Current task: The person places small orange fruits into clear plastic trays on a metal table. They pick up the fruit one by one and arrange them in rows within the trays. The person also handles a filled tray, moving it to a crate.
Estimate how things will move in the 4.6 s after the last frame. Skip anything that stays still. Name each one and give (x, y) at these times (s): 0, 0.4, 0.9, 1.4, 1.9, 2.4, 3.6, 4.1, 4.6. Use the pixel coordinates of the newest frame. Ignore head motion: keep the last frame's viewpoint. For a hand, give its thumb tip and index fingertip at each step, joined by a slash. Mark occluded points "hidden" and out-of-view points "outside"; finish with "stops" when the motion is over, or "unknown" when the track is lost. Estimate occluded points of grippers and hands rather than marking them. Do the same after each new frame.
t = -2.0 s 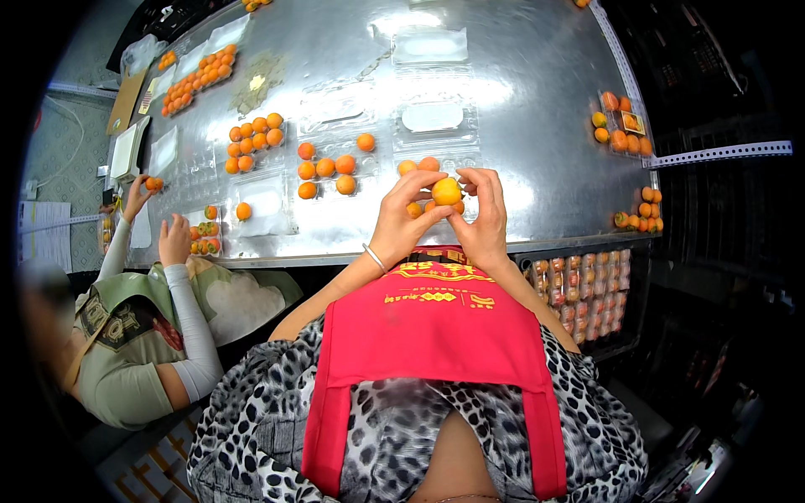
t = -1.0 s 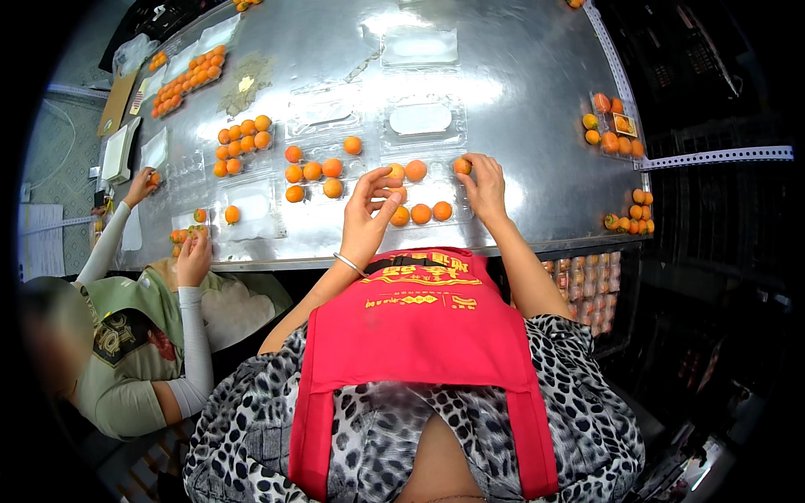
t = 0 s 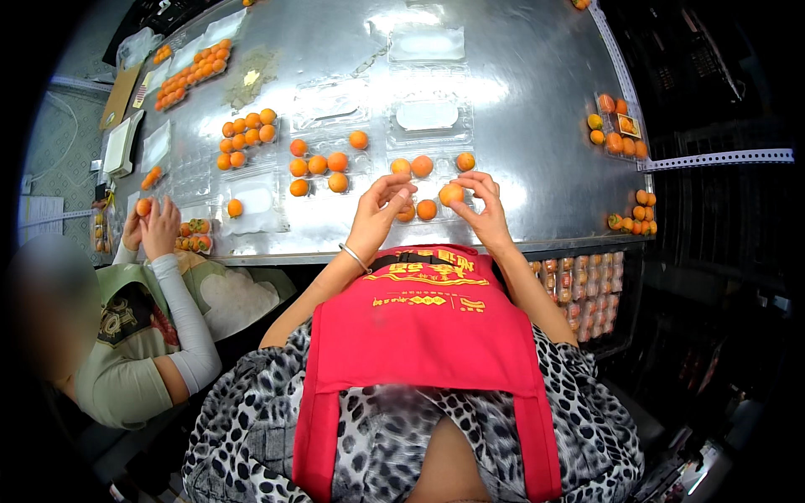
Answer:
small orange persimmon: (450, 194) (443, 202) (436, 195) (448, 190) (452, 189) (432, 194) hidden (316, 184) (316, 184)
small orange persimmon: (426, 210) (426, 210) (426, 210) (426, 210) (426, 210) hidden (426, 208) (431, 190) (431, 189)
left hand: (407, 191)/(410, 180) (425, 189)/(446, 195) (433, 215)/(426, 167) (417, 201)/(422, 162) (418, 200)/(424, 163) (430, 210)/(427, 180) (325, 187)/(314, 164) (404, 179)/(426, 201) (428, 208)/(423, 177)
right hand: (449, 206)/(453, 186) (450, 208)/(442, 185) (443, 197)/(425, 197) (467, 191)/(434, 187) (454, 196)/(451, 181) (444, 203)/(461, 170) (430, 221)/(427, 201) (436, 196)/(428, 185) (457, 183)/(431, 196)

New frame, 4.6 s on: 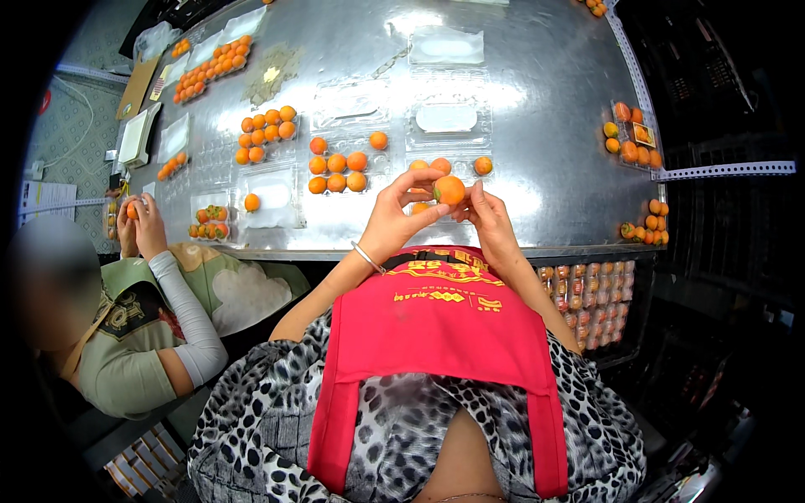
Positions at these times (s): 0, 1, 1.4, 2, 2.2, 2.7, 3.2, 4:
small orange persimmon: (449, 191) (452, 198) (438, 191) (370, 137) (375, 137) (377, 139) (352, 144) hidden
left hand: (446, 209)/(442, 179) (453, 215)/(447, 188) (440, 211)/(435, 173) (353, 135)/(373, 135) (355, 132)/(382, 136) (358, 137)/(383, 136) (354, 153)/(348, 136) (361, 140)/(358, 126)
right hand: (475, 186)/(449, 198) (451, 207)/(461, 176) (463, 200)/(488, 162) (470, 201)/(486, 174) (470, 203)/(484, 177) (473, 201)/(483, 178) (472, 201)/(482, 180) (449, 184)/(451, 162)

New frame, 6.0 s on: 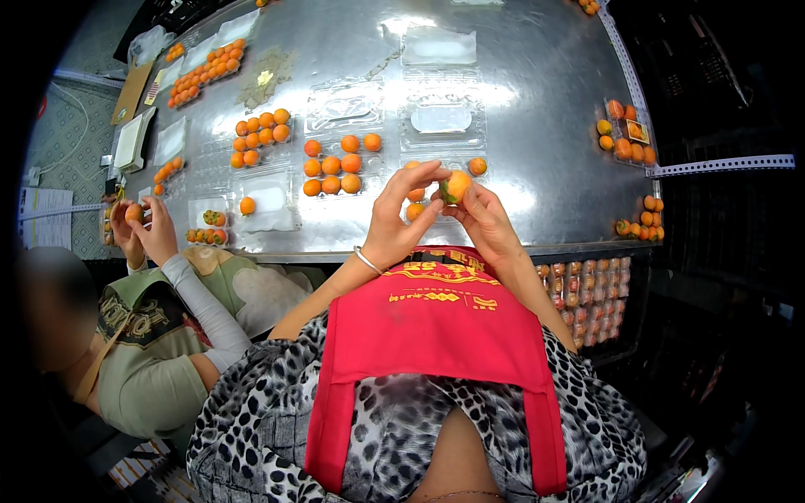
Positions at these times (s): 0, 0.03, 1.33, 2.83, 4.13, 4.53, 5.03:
small red-orange persimmon: (455, 186) (456, 186) (455, 191) (481, 188) (478, 183) (449, 198) (447, 200)
left hand: (440, 205)/(436, 162) (439, 204)/(436, 163) (442, 190)/(455, 170) (411, 189)/(413, 176) (403, 187)/(411, 181) (446, 189)/(452, 188) (449, 215)/(448, 181)
right hand: (470, 187)/(443, 181) (470, 186)/(443, 180) (464, 193)/(454, 185) (480, 198)/(487, 177) (479, 191)/(484, 176) (465, 201)/(462, 183) (459, 195)/(448, 197)

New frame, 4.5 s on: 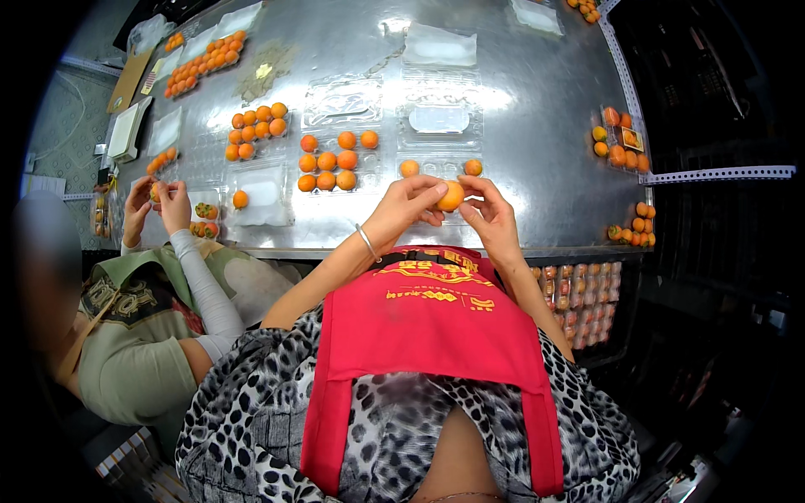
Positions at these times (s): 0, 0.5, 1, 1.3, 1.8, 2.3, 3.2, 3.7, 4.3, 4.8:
small red-orange persimmon: (449, 195) (448, 196) (480, 190) (474, 188) stops
small pale orange persimmon: (409, 169) (409, 169) (409, 169) (409, 169) (409, 169) (408, 163) (420, 185) (417, 185) (422, 183) (381, 162)
left hand: (444, 188)/(449, 187) (446, 214)/(446, 180) (417, 192)/(413, 169) (409, 192)/(406, 171) (387, 188)/(385, 171) (377, 179)/(386, 174) (414, 200)/(409, 163) (415, 200)/(410, 172) (408, 195)/(413, 177) (385, 175)/(377, 154)
right hand: (462, 200)/(459, 183) (457, 194)/(445, 196) (479, 203)/(486, 180) (476, 202)/(478, 179) (404, 176)/(422, 165) (406, 175)/(414, 165) (423, 196)/(421, 186) (425, 198)/(427, 176) (417, 198)/(433, 177) (438, 197)/(455, 159)

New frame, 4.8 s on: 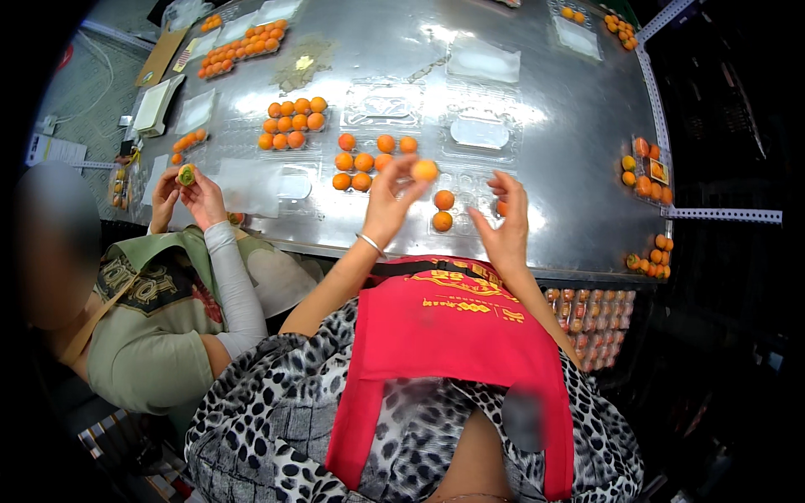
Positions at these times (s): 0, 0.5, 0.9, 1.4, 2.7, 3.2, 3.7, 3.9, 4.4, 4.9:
small pale orange persimmon: (424, 171) (368, 141) stops
small orange persimmon: (443, 199) (443, 199) (444, 199) (447, 189) (478, 199) (469, 207) (446, 190) (397, 155) (408, 162) (407, 164)
left hand: (424, 183)/(417, 161) (362, 146)/(365, 134) (379, 141)/(378, 123) (420, 177)/(424, 171) (450, 211)/(460, 186) (466, 216)/(468, 196) (443, 205)/(437, 171) (407, 171)/(396, 149) (406, 173)/(404, 154) (430, 192)/(443, 173)
right hand: (473, 211)/(495, 176) (482, 223)/(493, 200) (448, 208)/(451, 192) (450, 195)/(452, 186) (468, 213)/(479, 190) (473, 215)/(481, 188) (485, 207)/(512, 175) (486, 210)/(505, 185) (468, 221)/(474, 204) (443, 232)/(445, 210)

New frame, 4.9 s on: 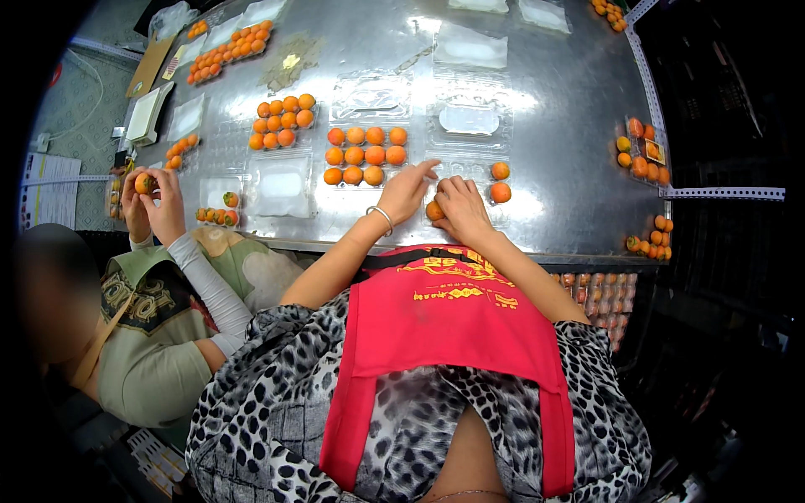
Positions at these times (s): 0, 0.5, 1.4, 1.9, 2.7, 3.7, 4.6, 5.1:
small orange persimmon: (435, 210) (467, 186) (480, 183) (467, 192) (476, 189) (531, 182) (498, 213) (498, 212)
left hand: (423, 183)/(434, 163) (438, 179)/(448, 174) (460, 203)/(466, 168) (471, 196)/(471, 166) (458, 189)/(470, 170) (424, 183)/(431, 174) (414, 207)/(410, 195) (417, 210)/(412, 200)
right hand: (438, 223)/(438, 200) (458, 205)/(467, 182) (464, 196)/(472, 173) (463, 207)/(474, 177) (463, 207)/(474, 173) (515, 192)/(534, 176) (499, 225)/(505, 206) (497, 224)/(505, 206)

